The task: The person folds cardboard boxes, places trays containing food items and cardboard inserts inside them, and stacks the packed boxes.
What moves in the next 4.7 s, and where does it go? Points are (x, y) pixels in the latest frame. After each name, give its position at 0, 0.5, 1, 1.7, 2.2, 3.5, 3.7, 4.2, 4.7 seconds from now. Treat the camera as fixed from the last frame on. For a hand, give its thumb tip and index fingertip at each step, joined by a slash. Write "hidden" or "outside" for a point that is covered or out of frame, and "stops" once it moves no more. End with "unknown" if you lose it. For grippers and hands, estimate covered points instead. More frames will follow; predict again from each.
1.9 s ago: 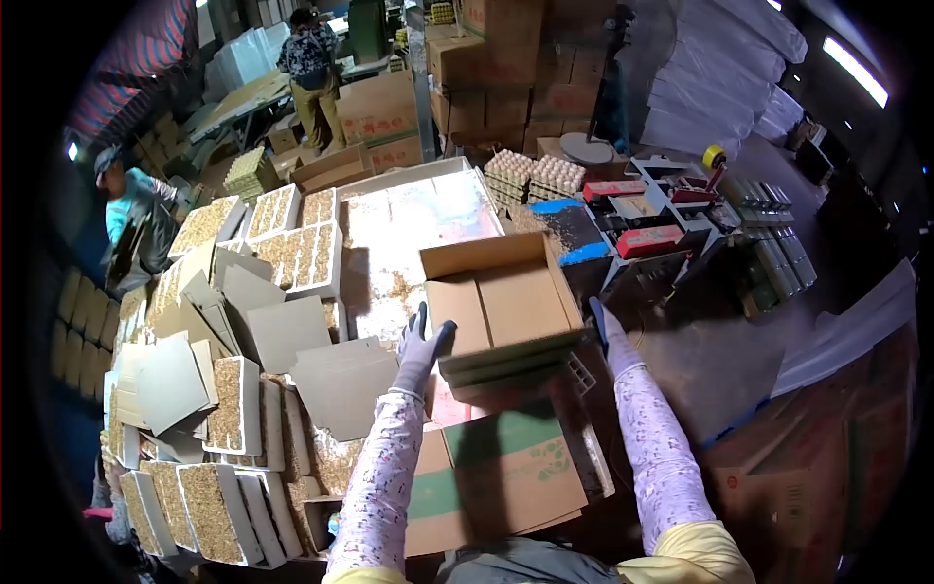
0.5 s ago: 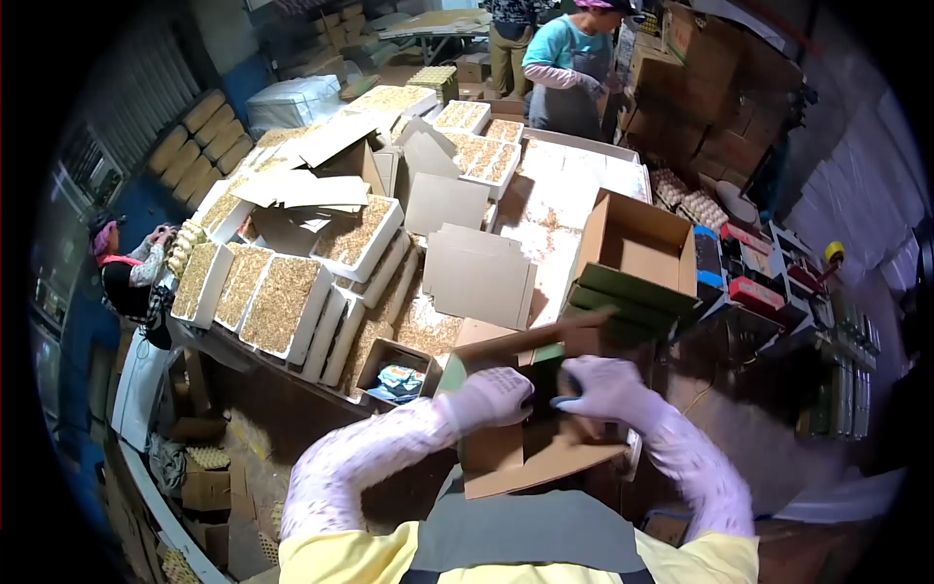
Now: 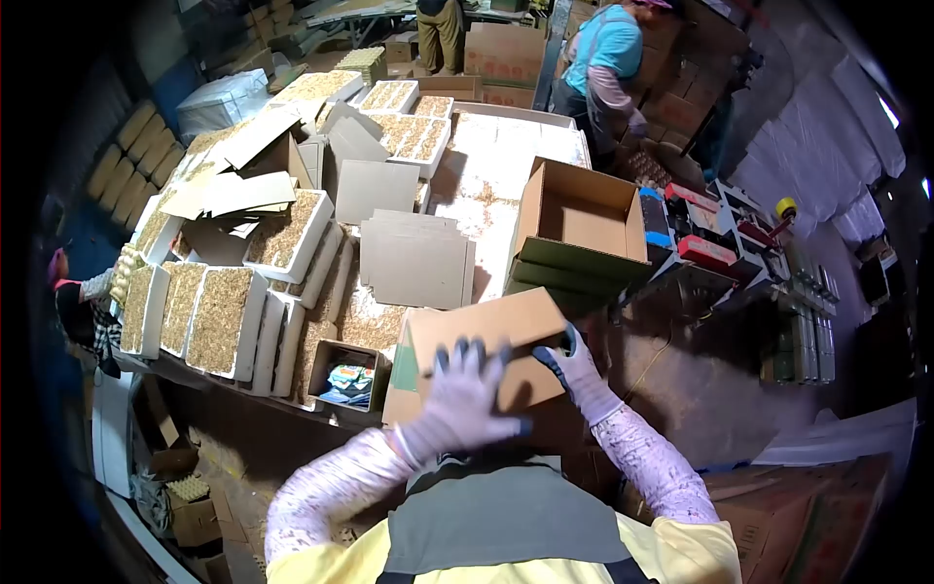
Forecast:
green and brown cardboard box: (486, 365) (470, 381) (471, 367) (449, 352) (453, 400) (443, 354) (443, 354) (443, 354) (432, 353)
white foam tray of husk-packed food: (226, 321) (226, 321) (225, 322) (287, 329) (437, 333) (439, 356) (439, 356) (439, 356) hidden
flat cardboard insert: (416, 260) (416, 260) (416, 260) (416, 260) (416, 260) (386, 252) (376, 231) (532, 215) (417, 356)
small colorful leaflet: hidden hidden hidden hidden hidden hidden (356, 375) (317, 350) hidden
left hand: (499, 409)/(490, 339) (452, 409)/(433, 381) (227, 361)/(231, 370) (235, 375)/(254, 357) (371, 350)/(370, 324) (347, 374)/(345, 371) (347, 374)/(343, 369) (316, 345)/(312, 344) (356, 336)/(369, 333)
right hand: (540, 352)/(558, 324) (503, 438)/(488, 418) (540, 359)/(545, 331) (524, 328)/(520, 321) (517, 327)/(507, 322) (433, 241)/(435, 227) (435, 234)/(437, 220) (582, 294)/(581, 261) (428, 382)/(420, 364)

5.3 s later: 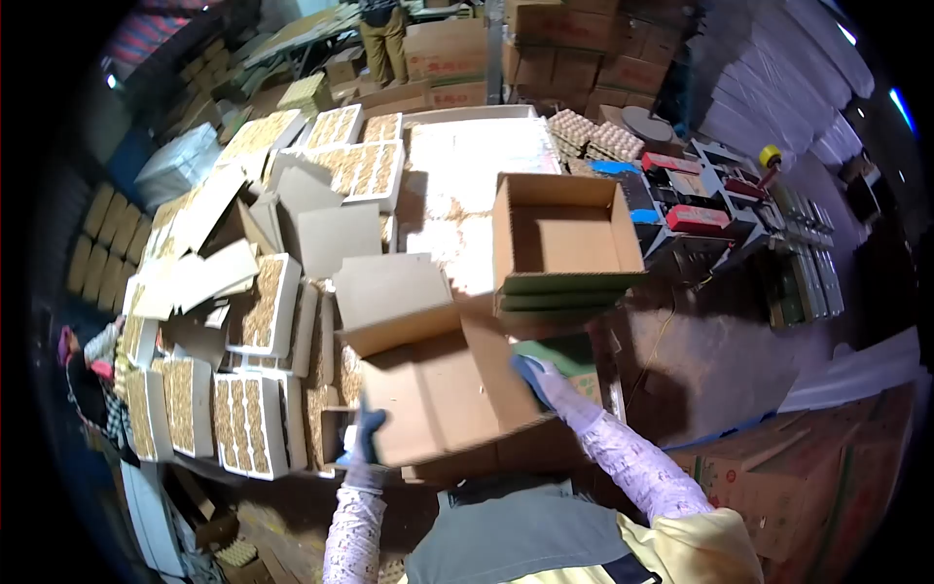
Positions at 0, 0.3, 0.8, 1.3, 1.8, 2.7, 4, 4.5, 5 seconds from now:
green and brown cardboard box: (442, 380) (376, 222) (571, 219) (575, 207) stops
green and brown cardboard box: (562, 372) (562, 372) (562, 372) (507, 426) (507, 494) (475, 425) (474, 379) (483, 372) (492, 420)
white foam tray of husk-packed food: (250, 423) (250, 423) (250, 423) (250, 423) (250, 423) (250, 423) (246, 423) (260, 436) (475, 365)
flat cardboard insert: (426, 394) (375, 230) (596, 218) stops
left hand: (376, 412)/(377, 387) (324, 293)/(330, 280) (494, 232)/(480, 224) (457, 491)/(459, 457) (436, 463)/(423, 452) (475, 493)/(447, 446) (247, 464)/(250, 458) (252, 482)/(259, 459) (427, 415)/(410, 373)
right hand: (518, 367)/(522, 362) (623, 297)/(646, 255) (604, 296)/(624, 267) (632, 367)/(637, 348) (571, 399)/(587, 390) (588, 392)/(586, 369) (555, 386)/(561, 367) (558, 354)/(553, 338) (558, 359)/(545, 344)

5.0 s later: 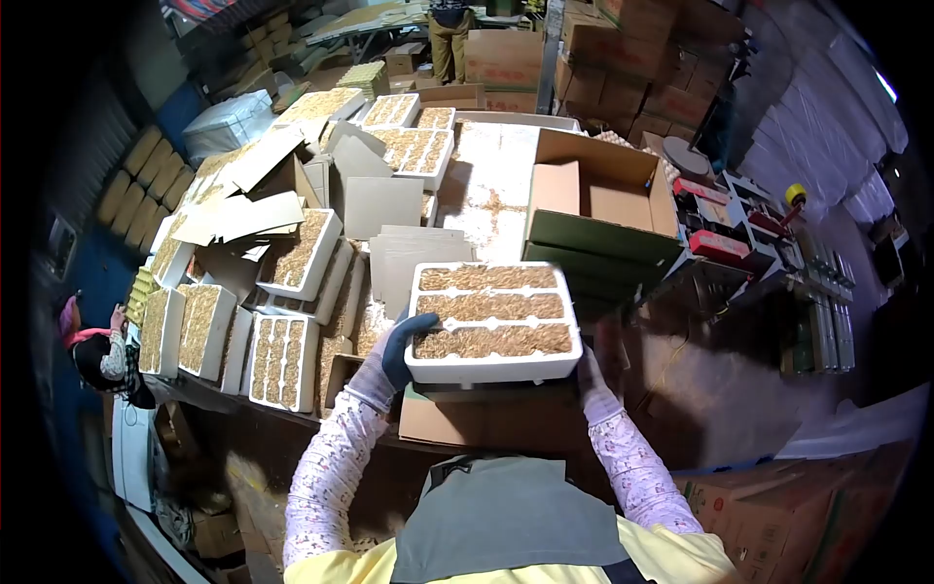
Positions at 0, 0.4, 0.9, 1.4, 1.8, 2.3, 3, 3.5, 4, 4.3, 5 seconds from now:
green and brown cardboard box: (496, 385) (490, 350) (492, 351) (492, 351) (492, 351) (492, 351) (495, 347) (377, 227) (616, 182) (614, 170) (614, 170)
green and brown cardboard box: (489, 419) (489, 419) (489, 419) (489, 419) (489, 419) (489, 419) (489, 419) (489, 419) (489, 419) (489, 419) (504, 385)
white foam tray of husk-packed food: (490, 318) (487, 350) (485, 354) (485, 354) (485, 354) (485, 354) hidden hidden hidden hidden hidden
flat cardboard insert: (416, 253) (416, 253) (415, 270) (427, 275) (402, 231) (447, 197) (498, 358) (369, 227) (635, 179) stops
small colorful leaflet: hidden hidden (353, 385) (357, 376) (425, 333) (449, 326) hidden hidden hidden hidden hidden
left hand: (439, 353)/(432, 311) (442, 369)/(430, 362) (357, 391)/(346, 383) (353, 379)/(354, 374) (452, 360)/(447, 335) (394, 328)/(388, 315) (458, 340)/(444, 332) (326, 299)/(332, 283) (543, 169)/(535, 164) (502, 276)/(479, 241) (453, 399)/(438, 389)
right hand: (567, 333)/(557, 321) (555, 330)/(564, 313) (458, 271)/(454, 247) (470, 281)/(470, 257) (471, 256)/(453, 222) (513, 266)/(495, 233) (563, 337)/(558, 341) (626, 291)/(643, 275) (632, 272)/(659, 249) (651, 309)/(667, 291) (592, 314)/(602, 330)

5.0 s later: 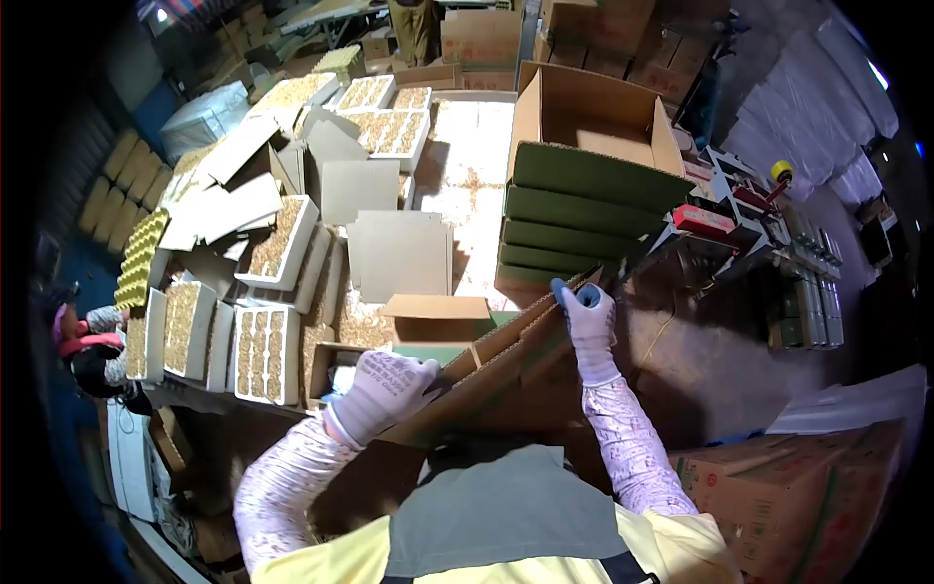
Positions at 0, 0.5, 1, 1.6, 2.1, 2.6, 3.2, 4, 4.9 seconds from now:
green and brown cardboard box: (489, 365) (497, 353) (501, 322) (467, 376) (454, 364) (461, 403) (435, 348) (417, 359) (445, 362)
white foam tray of husk-packed food: (266, 353) (266, 353) (266, 353) (266, 353) (257, 351) (432, 328) (449, 358) (451, 342) (451, 342)
flat cardboard insert: (400, 255) (400, 255) (400, 255) (400, 255) (400, 255) (400, 255) (400, 255) (400, 255) (435, 388)
left hand: (434, 383)/(418, 374) (486, 335)/(521, 305) (485, 400)/(467, 348) (357, 368)/(327, 344) (244, 376)/(236, 382) (374, 386)/(355, 350) (406, 379)/(396, 377) (343, 378)/(343, 372) (347, 354)/(344, 340)
right hand: (575, 290)/(585, 306) (574, 412)/(555, 377) (568, 373)/(571, 352) (540, 366)/(553, 333) (526, 360)/(534, 334) (516, 327)/(502, 316) (454, 260)/(454, 238) (442, 313)/(426, 306) (423, 384)/(413, 355)

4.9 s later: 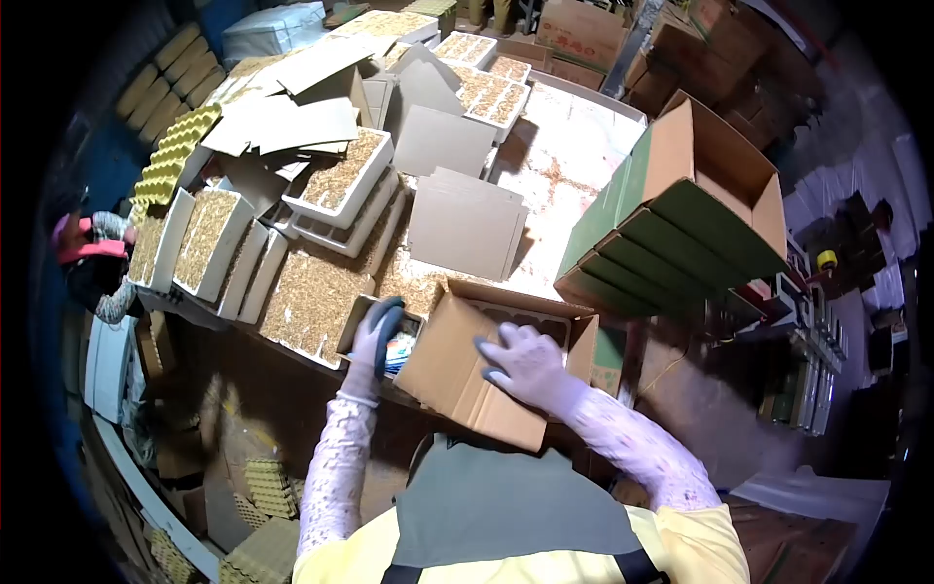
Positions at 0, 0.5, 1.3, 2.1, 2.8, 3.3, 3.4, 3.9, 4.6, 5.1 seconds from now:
green and brown cardboard box: (511, 358) (509, 348) (518, 353) (751, 176) (744, 164) stops
green and brown cardboard box: (440, 364) (440, 364) (440, 364) (440, 364) (521, 368) (538, 381) (529, 371) (551, 360) (520, 355) (536, 352)
flat cardboard insert: (470, 372) (481, 345) (522, 359) (729, 181) hidden hidden hidden hidden hidden hidden
left hand: (401, 320)/(399, 303) (428, 319)/(442, 309) (471, 349)/(455, 317) (686, 137)/(676, 127) (463, 430)/(482, 391) (490, 407)/(497, 384) (477, 380)/(471, 366) (563, 327)/(616, 298) (522, 422)/(522, 399) (332, 207)/(326, 229)
right hand: (490, 378)/(485, 344) (535, 406)/(521, 369) (549, 352)/(567, 344) (731, 275)/(749, 263) (638, 394)/(641, 388) (641, 312)/(649, 333) (632, 331)/(644, 349) (609, 443)/(605, 400) (556, 426)/(562, 419) (583, 363)/(610, 336)

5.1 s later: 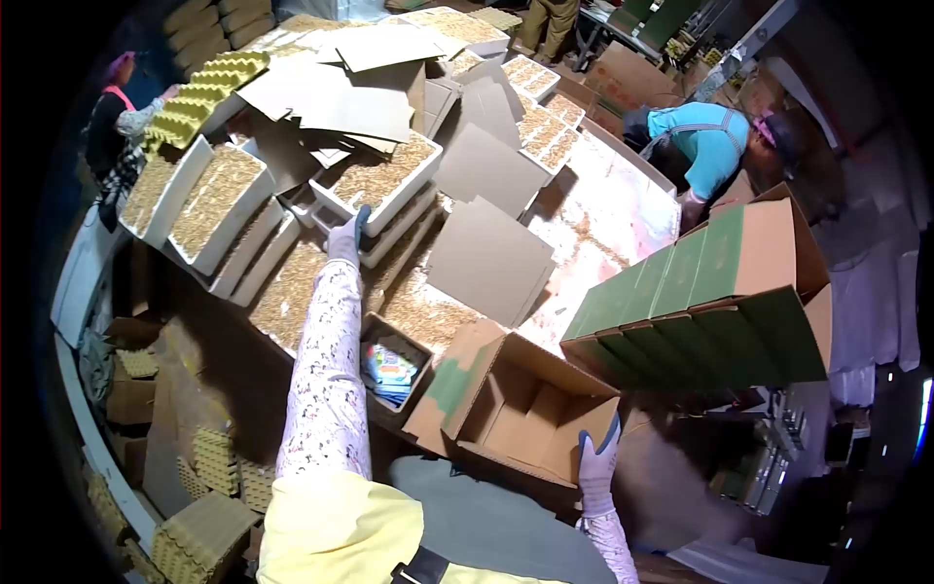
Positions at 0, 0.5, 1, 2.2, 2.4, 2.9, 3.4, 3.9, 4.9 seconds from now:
green and brown cardboard box: (536, 409) (533, 409) (516, 445) (546, 416) (546, 416) (546, 416) (521, 401) (489, 309) (763, 230)
white foam tray of husk-packed food: (378, 177) (363, 224) (561, 393) (523, 410) (523, 410) hidden hidden hidden hidden
flat cardboard insert: (490, 260) (490, 260) (490, 260) (469, 258) (471, 249) (540, 386) (536, 420) (505, 310) hidden
left hand: (361, 208)/(347, 227) (325, 247)/(328, 239) (478, 433)/(484, 377) (395, 356)/(387, 342) (386, 346)/(379, 337) (489, 389)/(487, 353) (503, 394)/(471, 361) (416, 316)/(436, 310) (731, 215)/(737, 214)
right hand: (586, 434)/(615, 413) (591, 431)/(611, 414) (610, 419)/(605, 403) (518, 281)/(532, 240) (534, 265)/(540, 249) (581, 465)/(583, 442) (613, 425)/(619, 407) (681, 404)/(682, 394) (774, 374)/(792, 369)

